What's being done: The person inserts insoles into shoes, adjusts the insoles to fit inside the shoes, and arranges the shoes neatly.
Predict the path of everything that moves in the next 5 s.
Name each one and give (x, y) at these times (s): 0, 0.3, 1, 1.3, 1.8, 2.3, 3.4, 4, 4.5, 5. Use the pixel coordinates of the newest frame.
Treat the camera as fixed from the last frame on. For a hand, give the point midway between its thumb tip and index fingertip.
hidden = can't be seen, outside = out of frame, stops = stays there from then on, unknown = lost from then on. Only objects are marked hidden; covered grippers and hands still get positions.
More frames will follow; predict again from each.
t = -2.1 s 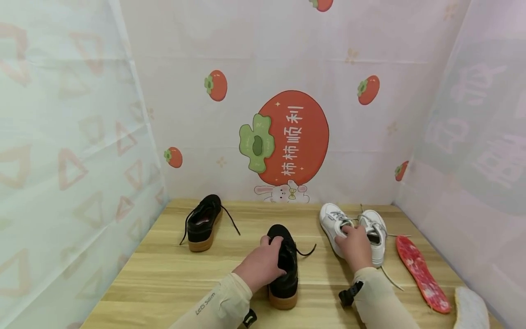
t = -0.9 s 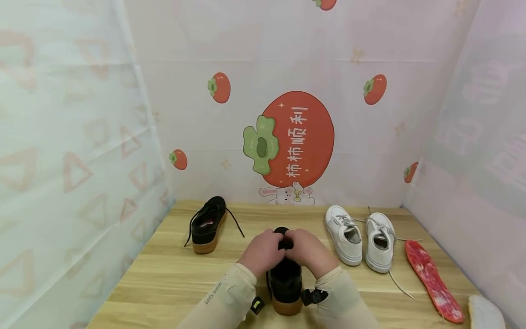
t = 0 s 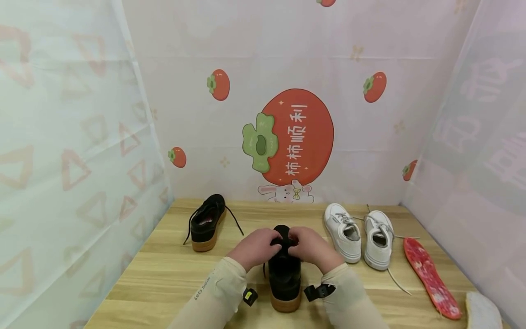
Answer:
red patterned insole: (431, 277) (431, 277) (431, 277) (431, 277) (431, 277) (431, 277) (431, 277) (431, 277) (422, 270) (414, 264)
left hand: (277, 247) (273, 249) (274, 253) (276, 259) (276, 247) stops
right hand: (288, 250) (294, 249) (286, 250) (280, 263) (284, 249) (286, 247) (307, 231) (408, 239) unknown

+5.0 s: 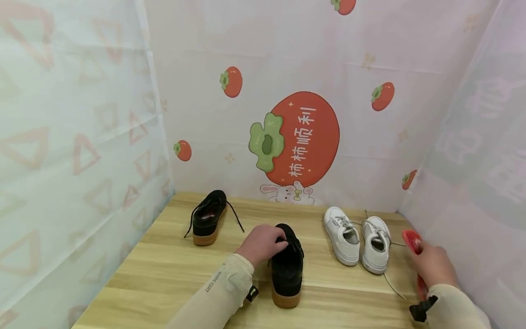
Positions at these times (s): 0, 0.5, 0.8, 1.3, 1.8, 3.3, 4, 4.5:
red patterned insole: (420, 268) (352, 249) (334, 253) (327, 278) (301, 276) (292, 264) (295, 266) hidden
left hand: (283, 245) (282, 245) (282, 244) (282, 245) (281, 245) (281, 273) (283, 272) (284, 279)
right hand: (406, 250) (336, 244) (319, 254) (311, 263) (289, 266) (287, 273) stops

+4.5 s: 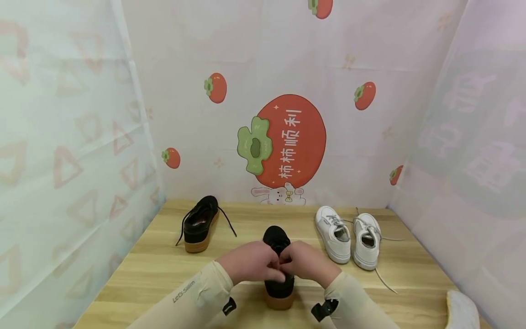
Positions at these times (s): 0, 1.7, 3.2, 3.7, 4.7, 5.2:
black sneaker with gum sole: (279, 266) (281, 269) (280, 268) (279, 268) (261, 244) (239, 226)
red patterned insole: hidden (281, 270) (278, 272) (279, 269) (260, 247) (239, 227)
left hand: (276, 281) (276, 263) (268, 256) (272, 259) (250, 240) (229, 220)
right hand: (277, 272) (282, 253) (279, 257) (283, 263) (261, 245) (234, 225)

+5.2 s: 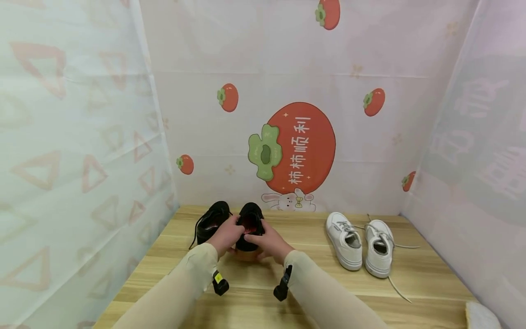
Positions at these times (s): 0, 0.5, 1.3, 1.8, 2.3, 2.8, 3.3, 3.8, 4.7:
black sneaker with gum sole: (250, 230) (241, 228) (241, 224) (240, 229) stops
red patterned insole: (250, 230) (241, 224) stops
white sneaker: (344, 241) (344, 241) (344, 241) (344, 241) (344, 241) (343, 239) (341, 240) (326, 244) (287, 268)
left hand: (239, 224) (229, 222) (249, 234) (295, 252) (314, 261) (313, 266) (312, 266) (303, 251) (283, 255)
right hand: (244, 229) (237, 226) (260, 242) (305, 235) (356, 231) (349, 238) (349, 240) (328, 245) (294, 274)

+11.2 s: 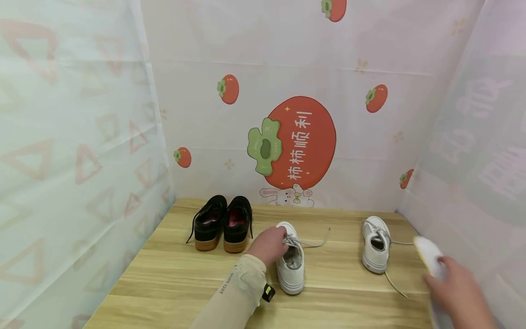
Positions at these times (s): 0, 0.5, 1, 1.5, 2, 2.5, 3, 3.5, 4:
white and yellow insole: (436, 279) (323, 260) (319, 237) (317, 247) (315, 253) (314, 254) (317, 261) stops
left hand: (283, 244) (306, 231) (305, 241) (308, 230) (303, 228) (306, 228) (301, 219) (302, 224) (301, 228)
right hand: (418, 264) (320, 268) (334, 237) (323, 233) (316, 240) (307, 243) (315, 239) (308, 245) (302, 256)

